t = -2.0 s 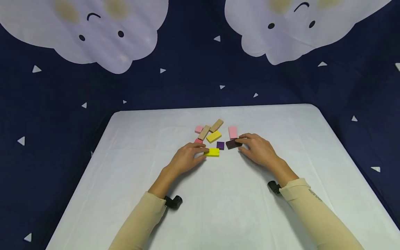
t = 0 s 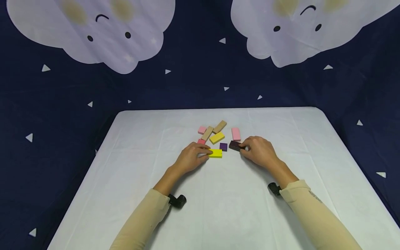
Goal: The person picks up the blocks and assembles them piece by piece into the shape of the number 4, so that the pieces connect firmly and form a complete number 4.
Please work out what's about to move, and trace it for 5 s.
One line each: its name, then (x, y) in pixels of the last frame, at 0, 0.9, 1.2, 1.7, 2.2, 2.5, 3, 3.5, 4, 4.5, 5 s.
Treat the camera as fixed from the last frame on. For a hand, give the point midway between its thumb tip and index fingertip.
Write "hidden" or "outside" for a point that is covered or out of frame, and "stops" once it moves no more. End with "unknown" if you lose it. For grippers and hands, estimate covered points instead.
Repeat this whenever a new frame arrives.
dark brown rectangular block: (237, 146) (235, 152) (234, 161) (232, 171) (230, 176) (228, 177) (227, 178) (226, 180) stops
right hand: (242, 148) (240, 156) (237, 165) (235, 175) (232, 181) (231, 183) (230, 185) (229, 186) stops

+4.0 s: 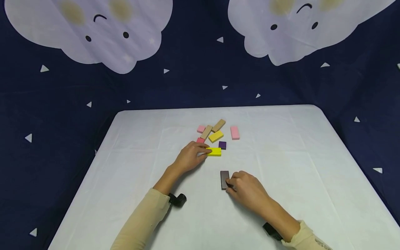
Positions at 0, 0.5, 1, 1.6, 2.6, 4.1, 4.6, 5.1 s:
right hand: (227, 187) (228, 187) (227, 186) (230, 169) (226, 146) stops

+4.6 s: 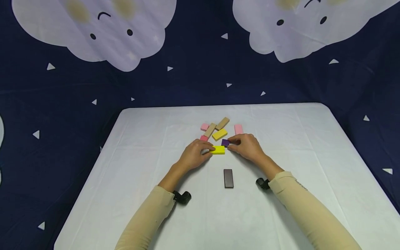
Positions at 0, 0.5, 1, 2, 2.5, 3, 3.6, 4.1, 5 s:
yellow rectangular block: (217, 150) (219, 152) (219, 154) (220, 155) (221, 155) (220, 155) (224, 156) stops
left hand: (214, 152) (215, 154) (216, 156) (218, 158) (221, 159) (221, 157) (226, 157) (227, 159) (228, 164)

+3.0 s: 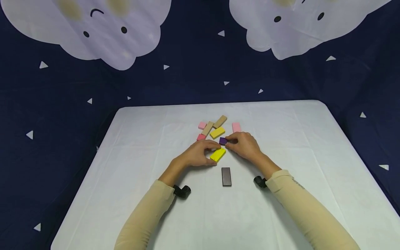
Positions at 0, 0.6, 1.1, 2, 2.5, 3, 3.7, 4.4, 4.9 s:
yellow rectangular block: (218, 154) (222, 156) (224, 156) (223, 155) (224, 157) stops
left hand: (220, 156) (224, 157) (226, 158) (227, 164) stops

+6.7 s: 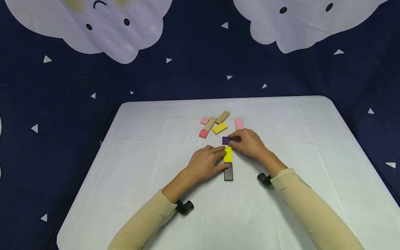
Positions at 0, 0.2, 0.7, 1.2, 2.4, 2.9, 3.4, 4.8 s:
right hand: (229, 141) (230, 141) (230, 141) (229, 142) (229, 142) (229, 143) (230, 140) (240, 128)

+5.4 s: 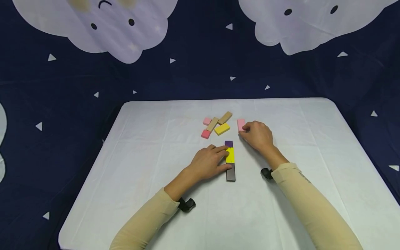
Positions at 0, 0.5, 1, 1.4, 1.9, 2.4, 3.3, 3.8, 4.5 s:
light pink rectangular block: (241, 125) (241, 125) (242, 125) (242, 125) (242, 125) (243, 124) (241, 128) (241, 136) (241, 143)
right hand: (242, 130) (243, 131) (243, 129) (243, 128) (244, 128) (245, 127) (244, 129) (246, 136) (245, 144)

